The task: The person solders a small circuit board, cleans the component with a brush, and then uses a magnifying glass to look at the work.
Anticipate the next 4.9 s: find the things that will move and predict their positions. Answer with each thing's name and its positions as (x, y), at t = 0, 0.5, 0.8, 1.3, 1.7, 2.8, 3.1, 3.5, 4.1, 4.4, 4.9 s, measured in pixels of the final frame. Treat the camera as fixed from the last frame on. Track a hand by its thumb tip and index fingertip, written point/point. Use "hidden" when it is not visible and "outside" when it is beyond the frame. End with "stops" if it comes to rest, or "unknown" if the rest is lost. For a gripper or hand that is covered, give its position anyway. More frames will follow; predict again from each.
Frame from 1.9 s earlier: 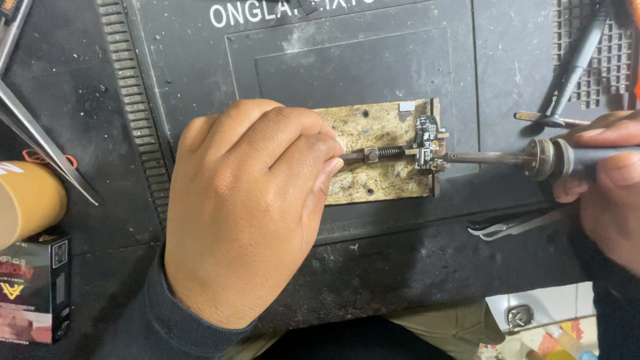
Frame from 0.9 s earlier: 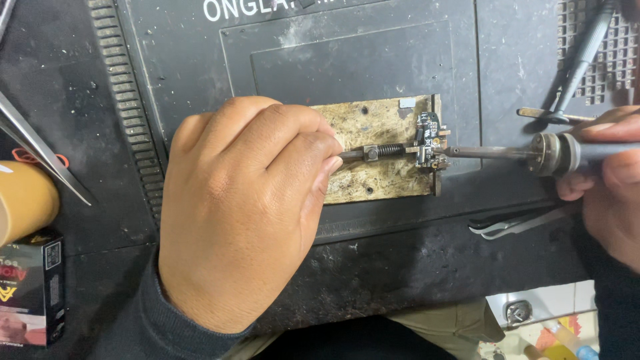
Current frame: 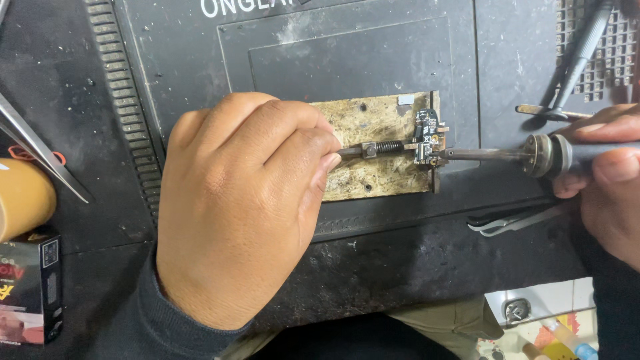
soldering iron with blue and black handle: (562, 157) (566, 151) (566, 151) (567, 150) (574, 150) (594, 183) (574, 187) (552, 199) (550, 194) (553, 191) (552, 189)
stained metal clamp holder with small circuit board: (367, 149) (367, 149) (367, 149) (367, 149) (367, 150) (416, 181) (415, 177) (417, 174) (414, 174) (413, 175) (410, 178)
left hand: (318, 152)/(324, 165) (316, 150)/(323, 166) (316, 152)/(323, 166) (318, 152)/(324, 165) (315, 153)/(324, 166) (399, 204)/(373, 220) (407, 198)/(373, 217) (409, 196)/(371, 222) (410, 195)/(373, 221) (405, 196)/(368, 228) (404, 200)/(369, 233)
right hand: (616, 157)/(587, 139) (621, 160)/(591, 133) (613, 164)/(587, 138) (617, 168)/(593, 139) (632, 166)/(593, 141) (582, 211)/outside (569, 215)/(604, 179) (557, 225)/(583, 184) (568, 210)/(565, 196) (579, 206)/(580, 177) (570, 212)/(582, 169)

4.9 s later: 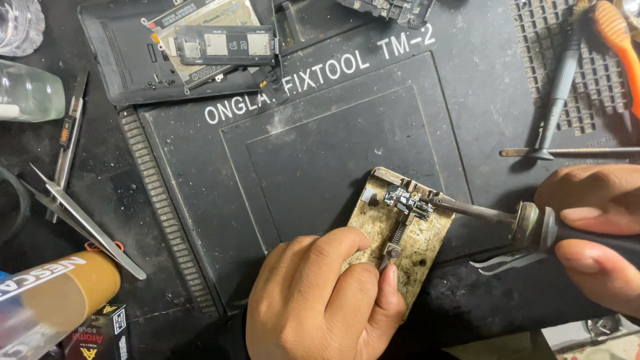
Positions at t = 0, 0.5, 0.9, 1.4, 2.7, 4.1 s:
soldering iron with blue and black handle: (550, 229) (549, 230) (549, 232) (550, 233) (562, 236) (565, 245)
right hand: (576, 250)/(574, 210) (574, 255)/(575, 216) (573, 253)/(577, 221) (569, 247)/(566, 240) (583, 247)/(580, 232) (585, 244)/(600, 256)

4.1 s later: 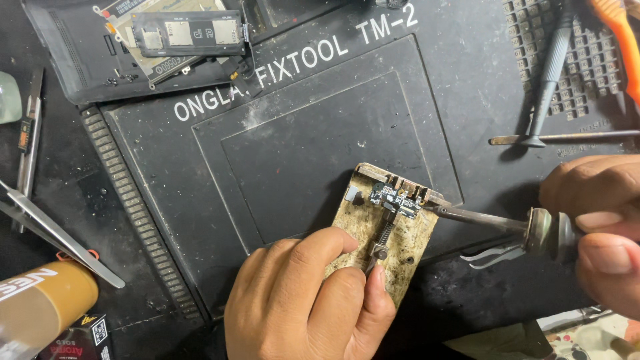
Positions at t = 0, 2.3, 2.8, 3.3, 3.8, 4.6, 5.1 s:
stained metal clamp holder with small circuit board: (380, 240) (333, 160) (333, 160) (333, 160) (354, 155) (418, 58) (423, 67)
curved-tip metal tweezers: (500, 254) (500, 254) (500, 254) (500, 254) (553, 239) outside outside

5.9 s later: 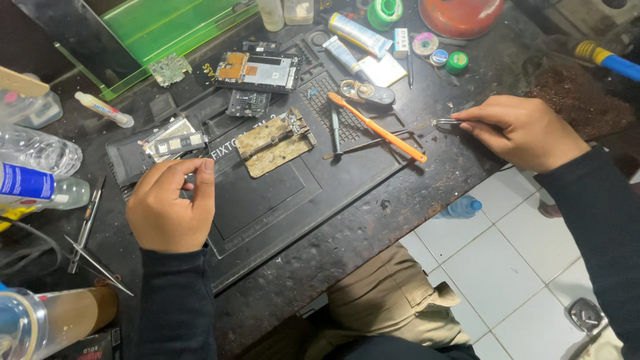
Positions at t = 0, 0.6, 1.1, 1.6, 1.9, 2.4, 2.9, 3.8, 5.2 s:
stained metal clamp holder with small circuit board: (274, 142) (274, 142) (274, 142) (274, 142) (274, 142) (274, 142) (274, 142) (274, 142) (273, 169)
curved-tip metal tweezers: (452, 122) (450, 123) (451, 121) (449, 121) (450, 122) (452, 121) (463, 111) (303, 151) (297, 203)
tiny silver metal component: (434, 122) (434, 122) (434, 122) (434, 122) (434, 122) (434, 122) (434, 122) hidden (268, 192)
left hand: (205, 165)/(207, 174) (205, 165)/(205, 173) (210, 164)/(210, 172) (219, 164)/(219, 173) (218, 165)/(219, 173) (217, 166)/(219, 175) (219, 166)/(219, 176) (221, 169)/(218, 163) (249, 207)/(243, 207)
right hand: (469, 133)/(457, 123) (468, 132)/(457, 122) (467, 131)/(460, 121) (465, 131)/(458, 122) (466, 132)/(459, 124) (468, 132)/(460, 122) (459, 132)/(460, 114) (291, 171)/(320, 168) (295, 209)/(292, 198)

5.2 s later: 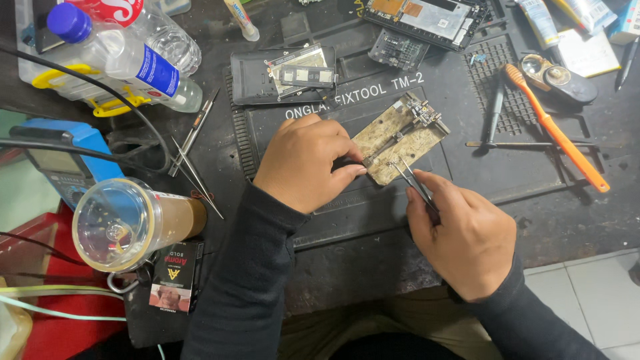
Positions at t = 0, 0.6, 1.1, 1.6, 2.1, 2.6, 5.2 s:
curved-tip metal tweezers: (418, 187) (413, 188) (423, 176) (459, 187) (462, 183) (474, 184) (474, 184)
left hand: (363, 173)/(357, 170) (369, 177)/(358, 170) (378, 181)/(372, 146) (392, 172)/(387, 174) (394, 168)/(386, 169) (381, 164)/(374, 154) (327, 229)/(310, 202)
right hand: (419, 194)/(420, 181) (414, 195)/(415, 187) (434, 185)/(419, 175) (464, 197)/(466, 189) (472, 195)/(471, 187) (465, 237)/(456, 226) unknown

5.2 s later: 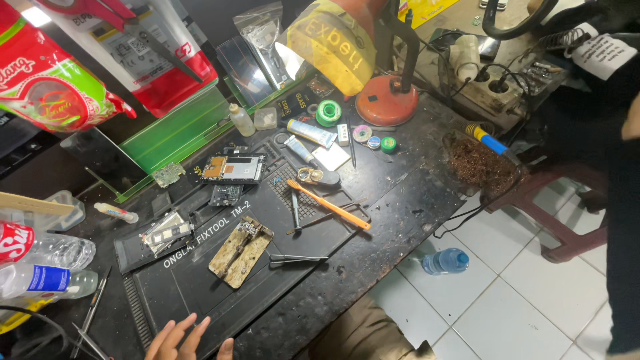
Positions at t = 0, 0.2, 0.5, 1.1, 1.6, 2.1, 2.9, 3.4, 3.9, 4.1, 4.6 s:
soldering iron with blue and black handle: hidden (592, 123) (397, 250) (294, 295) (289, 299) (299, 302) (287, 299) stops
left hand: (227, 343)/(207, 325) (241, 344)/(230, 318) (229, 290)/(221, 275) (231, 301)/(229, 279) (229, 303)/(232, 274) stops

